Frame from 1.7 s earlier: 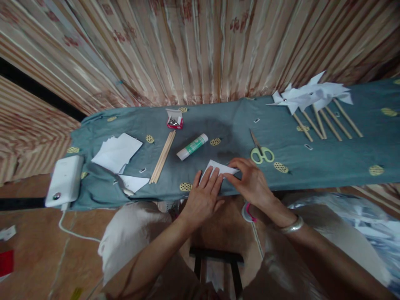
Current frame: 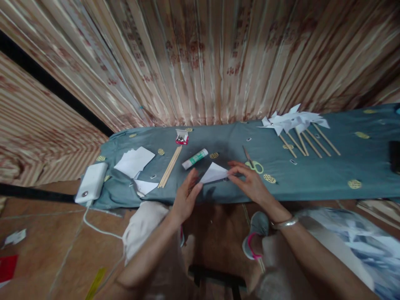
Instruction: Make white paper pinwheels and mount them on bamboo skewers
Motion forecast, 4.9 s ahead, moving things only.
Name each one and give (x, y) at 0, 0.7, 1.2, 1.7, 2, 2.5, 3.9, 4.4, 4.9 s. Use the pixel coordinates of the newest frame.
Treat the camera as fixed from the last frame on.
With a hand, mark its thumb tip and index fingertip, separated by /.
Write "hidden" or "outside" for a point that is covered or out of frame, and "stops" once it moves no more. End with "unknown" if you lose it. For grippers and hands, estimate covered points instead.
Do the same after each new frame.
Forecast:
creased white paper square: (214, 173) (227, 166) (227, 157) (222, 148) (220, 141) (215, 142) (211, 146) stops
green-handled scissors: (251, 163) (251, 163) (248, 160) (244, 162) (242, 164) (241, 162) (228, 174) stops
left hand: (199, 183)/(195, 169) (224, 167)/(218, 174) (222, 157)/(215, 165) (218, 149)/(212, 157) (214, 143)/(210, 151) (207, 142)/(204, 147) (205, 147)/(201, 153) stops
right hand: (230, 175)/(228, 175) (254, 165)/(250, 160) (249, 166)/(252, 163) (247, 164)/(247, 161) (244, 168)/(242, 164) (239, 161)/(235, 162) (227, 183)/(220, 178) stops

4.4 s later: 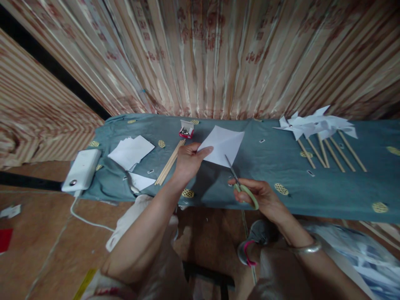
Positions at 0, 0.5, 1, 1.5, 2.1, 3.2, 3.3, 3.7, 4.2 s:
creased white paper square: (221, 146) (221, 146) (223, 149) (225, 150) (225, 150) (225, 152) (225, 152) (227, 153) (229, 154)
green-handled scissors: (238, 182) (238, 182) (238, 182) (238, 182) (239, 182) (239, 183) (239, 183) (238, 183) (267, 172)
left hand: (214, 147)/(210, 153) (214, 149)/(211, 155) (217, 151)/(212, 157) (217, 153)/(213, 159) (217, 153)/(213, 160) (219, 154)/(214, 161) stops
right hand: (236, 195)/(228, 185) (236, 196)/(230, 186) (235, 196)/(230, 185) (236, 196)/(231, 186) (236, 195)/(231, 187) (234, 197)/(232, 188) (234, 197)/(232, 188) (233, 197)/(231, 190) (257, 180)/(255, 174)

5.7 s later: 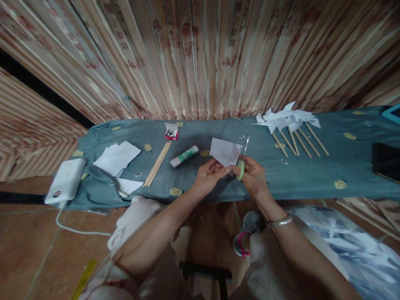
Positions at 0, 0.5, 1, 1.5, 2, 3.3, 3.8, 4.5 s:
creased white paper square: (226, 153) (219, 154) (203, 139) (208, 142) (209, 142) (209, 142) (210, 144) (211, 145)
green-handled scissors: (242, 160) (239, 162) (223, 179) stops
left hand: (234, 170)/(228, 164) (224, 161)/(220, 160) (208, 146)/(204, 145) (211, 148)/(208, 152) (212, 148)/(208, 153) (211, 154)/(208, 156) (211, 156)/(208, 158) (212, 157)/(209, 159)
right hand: (228, 167)/(235, 159) (224, 171)/(230, 164) (217, 188)/(214, 183) stops

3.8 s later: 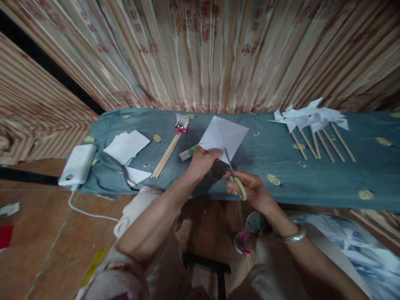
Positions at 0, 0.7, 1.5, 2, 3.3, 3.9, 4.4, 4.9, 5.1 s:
creased white paper square: (224, 138) (226, 139) (227, 142) (227, 142) (218, 133) (224, 137) (235, 158) (232, 154) (224, 144)
green-handled scissors: (233, 175) (234, 174) (235, 174) (234, 174) (231, 181) (253, 158) (267, 152) (257, 155) (250, 161)
left hand: (224, 152)/(220, 153) (225, 153)/(221, 154) (227, 154)/(224, 155) (227, 154)/(224, 155) (219, 147)/(215, 148) (223, 150)/(222, 148) (226, 164)/(226, 166) (226, 155)/(224, 158) (219, 147)/(217, 150)
right hand: (226, 184)/(224, 180) (226, 183)/(226, 179) (227, 183)/(226, 178) (226, 182)/(227, 179) (223, 189)/(223, 186) (248, 159)/(241, 162) (249, 157)/(253, 152) (244, 159)/(245, 160) (245, 164)/(238, 167)

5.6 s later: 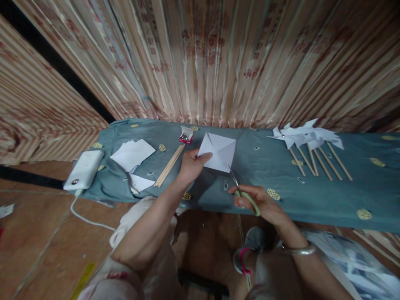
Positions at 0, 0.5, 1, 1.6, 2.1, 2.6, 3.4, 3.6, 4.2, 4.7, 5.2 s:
creased white paper square: (217, 152) (222, 155) (222, 155) (222, 155) (222, 155) (225, 157) stops
left hand: (212, 155)/(211, 156) (215, 158)/(213, 162) (216, 158)/(215, 162) (216, 158)/(214, 162) (216, 158)/(213, 162) (218, 160)/(216, 164) (222, 163)/(221, 163) stops

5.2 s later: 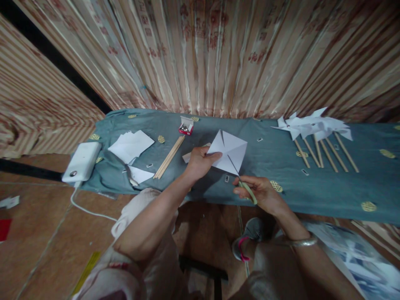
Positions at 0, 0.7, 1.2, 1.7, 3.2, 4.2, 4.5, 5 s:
creased white paper square: (227, 151) (223, 147) (231, 163) (230, 167) (216, 145) (211, 141) stops
green-handled scissors: (241, 181) (244, 186) (273, 162) (263, 161) (238, 155) (224, 172) stops
left hand: (223, 155)/(222, 156) (218, 151)/(216, 154) (224, 164)/(221, 167) (225, 168)/(222, 169) (219, 152)/(215, 149) (215, 147)/(211, 147) stops
right hand: (232, 192)/(233, 189) (237, 199)/(239, 195) (254, 167)/(257, 162) (245, 169)/(251, 163) (223, 158)/(229, 156) (216, 178)/(216, 179) stops

